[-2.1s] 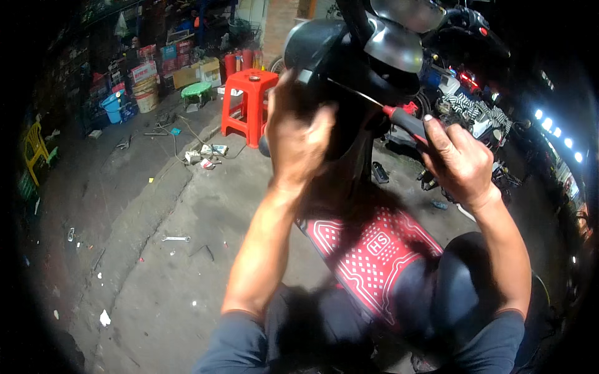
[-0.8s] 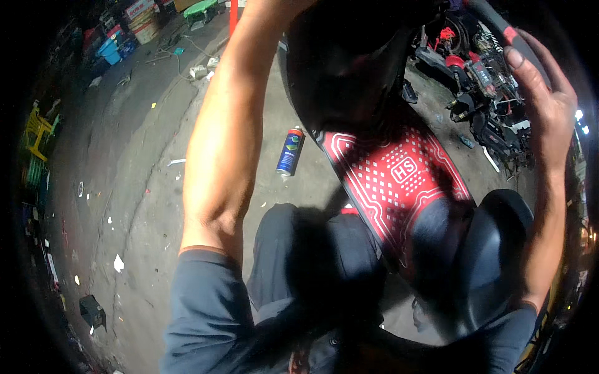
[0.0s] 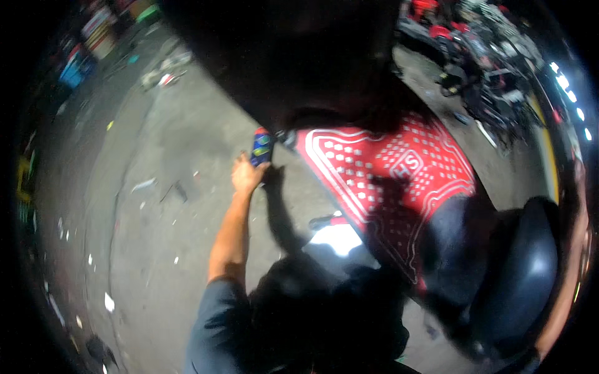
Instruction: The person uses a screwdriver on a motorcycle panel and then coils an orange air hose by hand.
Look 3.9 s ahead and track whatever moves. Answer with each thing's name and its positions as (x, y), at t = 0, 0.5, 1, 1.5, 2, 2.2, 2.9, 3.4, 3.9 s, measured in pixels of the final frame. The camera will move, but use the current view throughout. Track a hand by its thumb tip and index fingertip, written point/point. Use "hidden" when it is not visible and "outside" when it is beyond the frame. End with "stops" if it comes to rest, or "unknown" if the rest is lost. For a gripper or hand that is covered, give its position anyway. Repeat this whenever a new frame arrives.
red and black screwdriver: (545, 101) (515, 136) (538, 251) hidden hidden hidden hidden hidden hidden
blue spray can with red straw: (261, 148) (232, 263) (242, 361) hidden hidden hidden hidden hidden hidden
left hand: (264, 165)/(240, 153) (242, 274)/(238, 276) outside unknown
right hand: (574, 159)/(566, 158) (527, 177)/(527, 158) (511, 288)/(496, 286) unknown

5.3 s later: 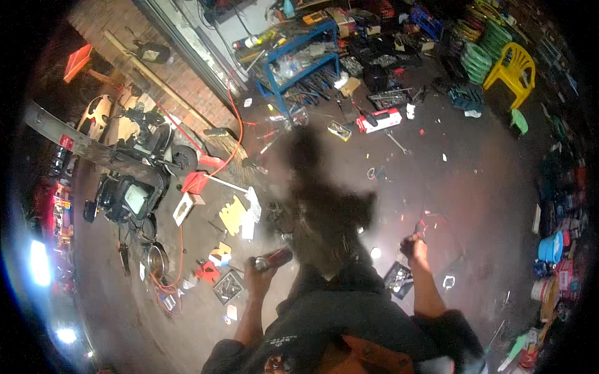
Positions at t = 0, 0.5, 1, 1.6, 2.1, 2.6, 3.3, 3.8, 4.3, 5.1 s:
red and black screwdriver: (419, 227) (375, 173) (398, 212) (400, 127) (390, 134) (378, 141) (322, 57) (295, 61) (319, 97) (321, 97)
blue spray can with red straw: (272, 260) (257, 237) (246, 136) (249, 52) (275, 19) (306, 29) (294, 27) stops
left hand: (274, 266)/(259, 257) (253, 230)/(241, 231) (245, 137)/(233, 131) (254, 54)/(248, 47) (278, 15)/(276, 9) (300, 35)/(297, 28) (315, 51)/(319, 58) (297, 62)/(299, 65) (320, 99)/(320, 99) (319, 104)/(318, 104)
right hand: (413, 236)/(409, 239) (372, 172)/(371, 175) (391, 208)/(389, 215) (398, 128)/(396, 134) (383, 155)/(380, 159) (364, 143)/(369, 136) (324, 59)/(327, 60) (317, 70)/(321, 70) (328, 158)/(327, 159) (285, 159)/(287, 162)

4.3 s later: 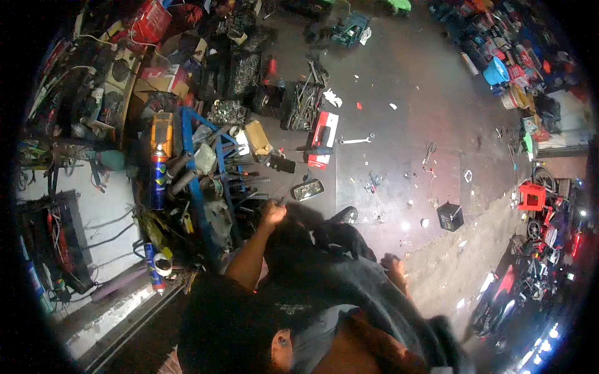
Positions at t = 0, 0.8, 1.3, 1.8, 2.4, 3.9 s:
red and black screwdriver: (281, 202) (276, 196) (299, 174) (367, 202) hidden hidden
left hand: (287, 204)/(282, 202) (288, 207)/(283, 205) (304, 176)/(302, 175) (368, 208)/(366, 202) (437, 202)/(437, 200) (473, 266)/(472, 264)
right hand: (388, 254)/(386, 254) (363, 290)/(361, 287) (378, 284)/(379, 281) (358, 320)/(354, 318) (384, 305)/(378, 305) (397, 307)/(394, 304)

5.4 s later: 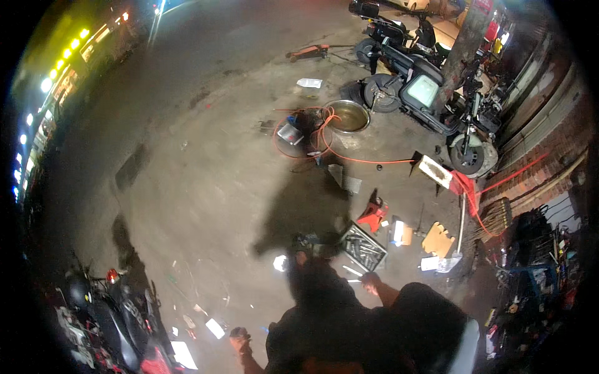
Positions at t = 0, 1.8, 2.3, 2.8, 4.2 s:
orange air hose: (320, 126) (320, 126) (320, 126) (320, 126) (327, 138)
left hand: (244, 328)/(244, 327) (249, 234)/(250, 241) (248, 241)/(250, 246) (229, 235)/(227, 234) (252, 158)/(251, 152)
right hand: (359, 277)/(360, 280) (262, 143)/(263, 145) (272, 131)/(273, 133) (285, 146)/(288, 149) (320, 144)/(331, 146)

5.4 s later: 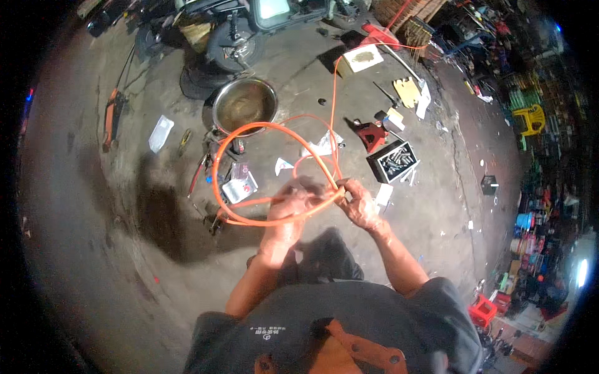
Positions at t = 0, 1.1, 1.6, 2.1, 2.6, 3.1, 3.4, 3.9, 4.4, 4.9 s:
orange air hose: (323, 192) (332, 324) outside (446, 322) (462, 313) (434, 330) (449, 341) (436, 329) (399, 347) (335, 286)
left hand: (302, 194)/(315, 184) outside (378, 372)/(388, 360) (289, 315)/(283, 310) (377, 214)/(369, 185) (433, 200)/(435, 199) (447, 177)/(454, 179) unknown
right hand: (337, 196)/(339, 184) (379, 268)/(380, 252) (384, 229)/(371, 230) (447, 252)/(438, 247) (480, 269)/(472, 258) (462, 267)/(453, 257) (453, 264)/(444, 249) (456, 265)/(435, 254) (412, 308)/(401, 297) (367, 299)/(351, 299)

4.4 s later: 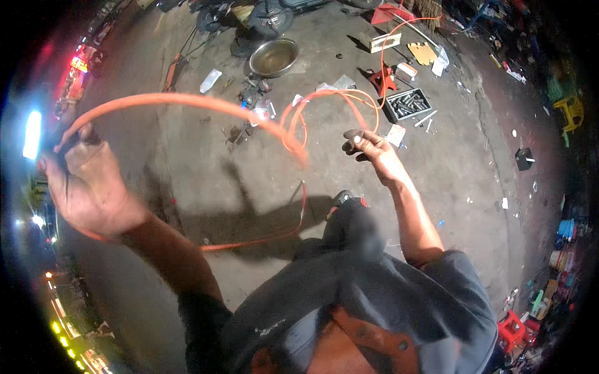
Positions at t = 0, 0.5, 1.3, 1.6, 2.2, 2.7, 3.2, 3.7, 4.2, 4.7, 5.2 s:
orange air hose: (299, 131) (309, 188) (296, 148) (312, 150) (337, 117) (365, 152) (367, 151) (351, 140) (331, 149) (337, 158) (329, 155)
left hand: (47, 166)/(50, 139) (96, 356)/(84, 333) (209, 292)/(202, 292) (287, 185)/(250, 157) (323, 157)/(312, 155) (382, 234)/(378, 216) (300, 207)/(282, 190) (276, 191)/(268, 199) (284, 200)/(273, 212) (299, 223)/(295, 221) (317, 242)/(312, 239)
right hand: (358, 136)/(350, 134) (332, 176)/(322, 188) (291, 179)/(283, 177) (308, 189)/(299, 187) (329, 187)/(321, 184) (294, 167)/(288, 170) (314, 175)/(300, 182) (342, 206)/(328, 211) (375, 185)/(359, 183) (340, 191)/(332, 190) (344, 192)/(334, 189)

